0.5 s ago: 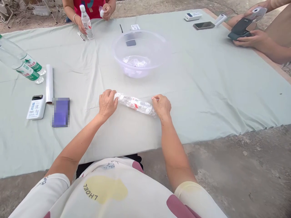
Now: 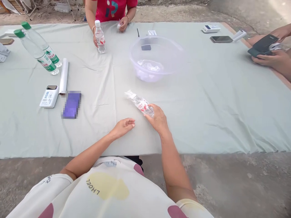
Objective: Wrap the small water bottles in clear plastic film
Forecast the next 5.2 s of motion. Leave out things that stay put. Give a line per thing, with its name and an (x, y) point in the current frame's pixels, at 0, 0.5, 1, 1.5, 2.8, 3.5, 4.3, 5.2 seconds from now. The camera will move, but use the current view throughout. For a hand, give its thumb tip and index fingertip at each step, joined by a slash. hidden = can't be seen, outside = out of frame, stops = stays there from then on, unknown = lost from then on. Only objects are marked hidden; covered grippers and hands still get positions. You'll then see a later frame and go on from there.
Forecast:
small water bottle with red label: (142, 106) (130, 118) (130, 127) (134, 121) (117, 25) stops
small water bottle with red label: (100, 38) (100, 38) (100, 38) (100, 38) (100, 38) (89, 60) (101, 100) (96, 104)
clear plastic film sheet: (140, 104) (130, 117) (130, 127) (134, 121) (117, 25) stops
left hand: (136, 127)/(135, 123) (122, 121)/(127, 123) (108, 137)/(112, 125) unknown
right hand: (145, 114)/(147, 106) (124, 130)/(127, 120) (126, 115)/(123, 113) (112, 116)/(118, 117) unknown

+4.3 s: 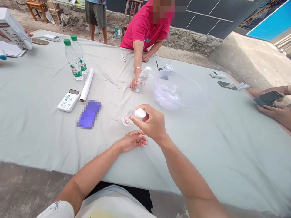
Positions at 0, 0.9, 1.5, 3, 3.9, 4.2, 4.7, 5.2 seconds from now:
small water bottle with red label: (133, 117) (120, 118) stops
clear plastic film sheet: hidden hidden (172, 91) (149, 132) (148, 133) (150, 136) (150, 139) (157, 144)
left hand: (144, 137)/(145, 137) (144, 135)/(145, 133) (142, 132)/(143, 129) (141, 127)/(140, 129) (148, 144)/(146, 134) (143, 152)/(145, 138) (136, 155)/(143, 141) (136, 144)/(135, 136)
right hand: (132, 114)/(137, 113) (161, 91)/(158, 93) (173, 82)/(173, 75) (160, 130)/(160, 130) (158, 135)/(156, 128) (173, 130)/(172, 127) (162, 139)/(154, 133) (182, 132)/(177, 127)

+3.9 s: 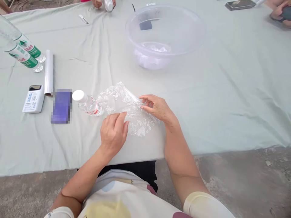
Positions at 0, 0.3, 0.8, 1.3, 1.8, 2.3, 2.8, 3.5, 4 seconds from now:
small water bottle with red label: (88, 104) (88, 104) (88, 104) (88, 104) (82, 101) (123, 123) (117, 127) (105, 121) (106, 121)
clear plastic film sheet: (129, 109) (135, 111) (132, 115) (134, 118) (134, 118) (134, 118) (133, 118) (123, 120) (123, 121)
left hand: (127, 121)/(124, 112) (130, 130)/(130, 115) (124, 135)/(128, 118) (110, 127)/(106, 118) (96, 110)/(91, 105) (126, 133)/(127, 130) (110, 138)/(110, 140) (100, 135)/(98, 128) (107, 139)/(104, 136)
right hand: (141, 107)/(138, 100) (158, 95)/(157, 93) (142, 111)/(134, 107) (163, 94)/(158, 90) (142, 107)/(137, 102) (124, 127)/(120, 111) (112, 128)/(118, 113) (103, 101)/(99, 102) (102, 101)/(100, 105)

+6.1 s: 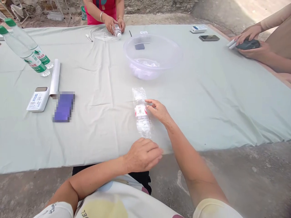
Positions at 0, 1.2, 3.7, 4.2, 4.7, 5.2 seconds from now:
small water bottle with red label: (141, 113) (121, 100) (111, 61) stops
clear plastic film sheet: (142, 113) (126, 93) (112, 58) stops
clear plastic film sheet: hidden hidden (144, 66) (145, 51) (106, 110) (113, 116)
left hand: (158, 153)/(160, 151) (117, 112)/(114, 99) (116, 109)/(119, 106) (114, 109)/(118, 106) (106, 105)/(108, 103) (116, 111)/(117, 103)
right hand: (148, 106)/(144, 101) (145, 89)/(143, 88) (140, 60)/(144, 60) (161, 34)/(161, 48) (121, 110)/(120, 111) (121, 112)/(121, 113)

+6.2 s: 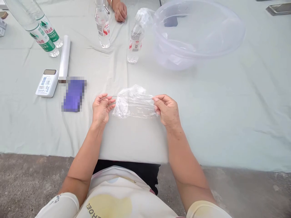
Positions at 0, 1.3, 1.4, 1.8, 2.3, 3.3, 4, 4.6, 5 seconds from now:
clear plastic film sheet: (134, 104) (149, 123) (150, 124) (148, 120) (146, 121) (135, 126) (140, 120) stops
left hand: (109, 99)/(105, 95) (134, 138)/(139, 112) (135, 140)/(142, 114) (131, 140)/(134, 110) (134, 137)/(134, 106) (119, 125)/(124, 97) (107, 88)/(103, 68) (121, 76)/(115, 64) (116, 68)/(107, 62)
right hand: (154, 98)/(154, 101) (155, 105)/(157, 93) (147, 110)/(147, 99) (172, 96)/(173, 97) (153, 107)/(152, 99) (153, 124)/(149, 107) (169, 103)/(166, 94) (184, 88)/(179, 91) (183, 91)/(179, 92)

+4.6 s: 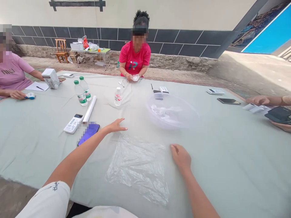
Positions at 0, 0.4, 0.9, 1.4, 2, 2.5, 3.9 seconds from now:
small water bottle with red label: (118, 97) (118, 97) (118, 96) (122, 120) (126, 154) (122, 156) (133, 157)
clear plastic film sheet: (139, 168) (139, 168) (139, 168) (139, 168) (139, 168) (140, 162) (146, 160)
left hand: (127, 129)/(124, 118) (124, 121)/(119, 115) (121, 98)/(118, 97) (123, 121)/(121, 121) (122, 153)/(121, 155) (109, 170)/(107, 169) (148, 196)/(143, 184)
right hand: (173, 146)/(171, 146) (173, 147)/(171, 147) (173, 147)/(171, 147) (173, 148)/(171, 147) (121, 159)/(132, 144) (118, 156)/(129, 146) (138, 147)/(136, 144)

